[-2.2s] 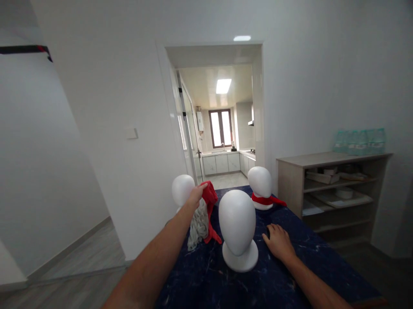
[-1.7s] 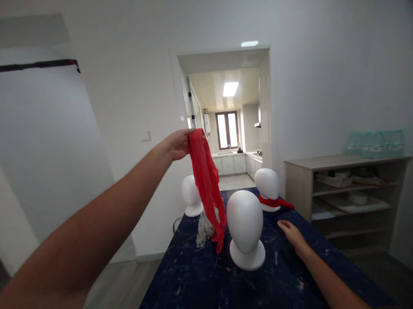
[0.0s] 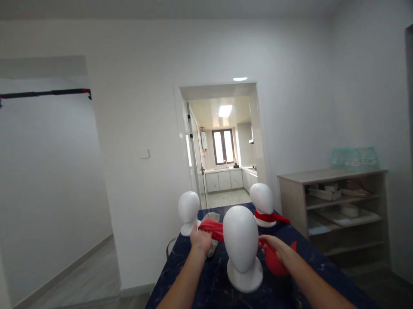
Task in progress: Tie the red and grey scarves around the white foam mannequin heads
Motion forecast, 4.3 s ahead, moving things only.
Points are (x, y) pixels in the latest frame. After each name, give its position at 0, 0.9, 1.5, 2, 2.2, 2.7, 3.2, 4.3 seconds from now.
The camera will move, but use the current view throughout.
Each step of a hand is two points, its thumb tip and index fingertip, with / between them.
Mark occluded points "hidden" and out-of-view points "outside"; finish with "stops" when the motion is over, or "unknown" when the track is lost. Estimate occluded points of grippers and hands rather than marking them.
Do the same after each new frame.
red scarf: (218, 232) (252, 281) (247, 280) (243, 279) stops
left hand: (199, 223)/(205, 217) (245, 285)/(255, 279) (244, 281)/(249, 273) (249, 281)/(250, 270) (246, 280)/(249, 271) (245, 277)/(247, 268) (246, 278)/(246, 267) (236, 284)/(238, 263)
right hand: (256, 238)/(260, 239) (255, 254)/(260, 258) (254, 274)/(255, 273) (247, 270)/(245, 272) (244, 273)/(240, 281) (240, 279)/(238, 274) (247, 286)/(244, 278) (246, 300)/(240, 299)

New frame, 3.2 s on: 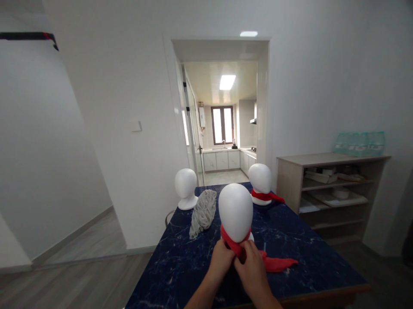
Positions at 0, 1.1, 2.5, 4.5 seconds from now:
red scarf: (236, 247) (236, 249) (250, 238) hidden
left hand: (239, 249)/(240, 240) (230, 254)/(232, 236) (236, 260)/(224, 221) (234, 254)/(234, 236)
right hand: (240, 255)/(237, 249) (238, 267)/(232, 266) (291, 234)/(297, 243) unknown

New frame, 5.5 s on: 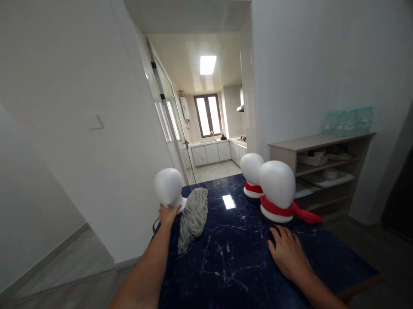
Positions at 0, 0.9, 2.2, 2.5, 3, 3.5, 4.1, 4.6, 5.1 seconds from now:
grey scarf: (194, 217) (194, 217) (192, 212) (188, 219) (175, 233) (187, 256) (242, 211) (248, 208) (238, 266)
white foam mannequin head: (169, 190) (208, 212) (225, 227) stops
left hand: (180, 205)/(165, 202) (220, 229)/(201, 215) (201, 233)/(200, 230) (186, 202)/(187, 208) (164, 204)/(169, 214) (198, 254)/(203, 241) (151, 208)/(160, 184) (174, 170)/(175, 170) unknown
right hand: (272, 240)/(270, 229) (273, 239)/(271, 229) (271, 240)/(270, 231) (271, 242)/(270, 231) (286, 237)/(282, 234) (168, 284)/(172, 240) (262, 211)/(261, 214) unknown

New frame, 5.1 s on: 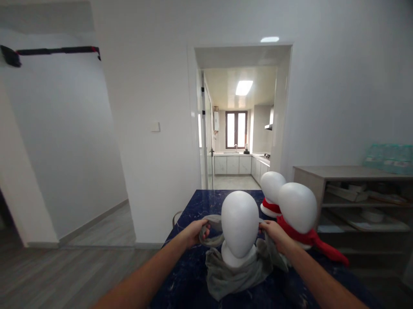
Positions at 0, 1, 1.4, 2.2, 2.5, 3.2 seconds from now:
grey scarf: (245, 270) (253, 272) (243, 271) (243, 272) (242, 276) (236, 275)
right hand: (254, 222)/(257, 226) (268, 263)/(266, 259) (250, 257)/(246, 253) (237, 262)/(236, 256) (239, 260)/(238, 258) (251, 277)/(240, 261)

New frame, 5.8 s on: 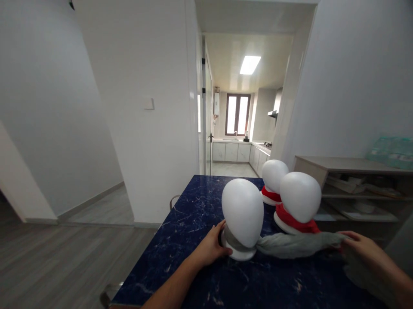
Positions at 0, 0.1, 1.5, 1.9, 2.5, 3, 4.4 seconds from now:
white foam mannequin head: (243, 218) (243, 218) hidden hidden (344, 247) stops
left hand: (231, 254)/(229, 221) (232, 254)/(230, 221) (230, 253)/(237, 237) (227, 254)/(237, 239) (234, 255)/(238, 239) (232, 222)/(237, 215) (226, 216)/(228, 213)

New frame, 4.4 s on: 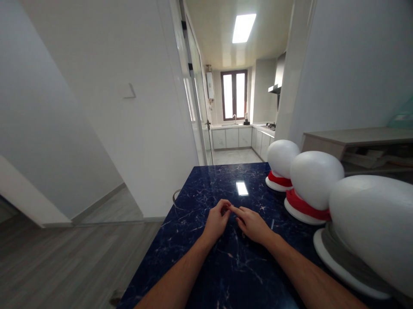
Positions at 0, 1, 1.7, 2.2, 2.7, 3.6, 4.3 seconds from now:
grey scarf: (345, 259) (345, 259) (345, 259) (345, 259) (345, 259) (345, 259) (297, 255)
white foam mannequin head: (373, 236) (373, 236) (373, 236) (373, 236) (373, 236) (380, 231) (265, 185)
left hand: (230, 210)/(232, 207) (229, 215)/(233, 217) (231, 220)/(233, 221) (231, 219)/(232, 219) (226, 211)/(227, 217) (227, 213)/(229, 205) (217, 206)/(218, 198)
right hand: (239, 218)/(228, 205) (238, 220)/(233, 222) (238, 223)/(235, 226) (237, 223)/(233, 224) (237, 219)/(242, 224) (383, 216)/(393, 178) (255, 171)/(265, 140)

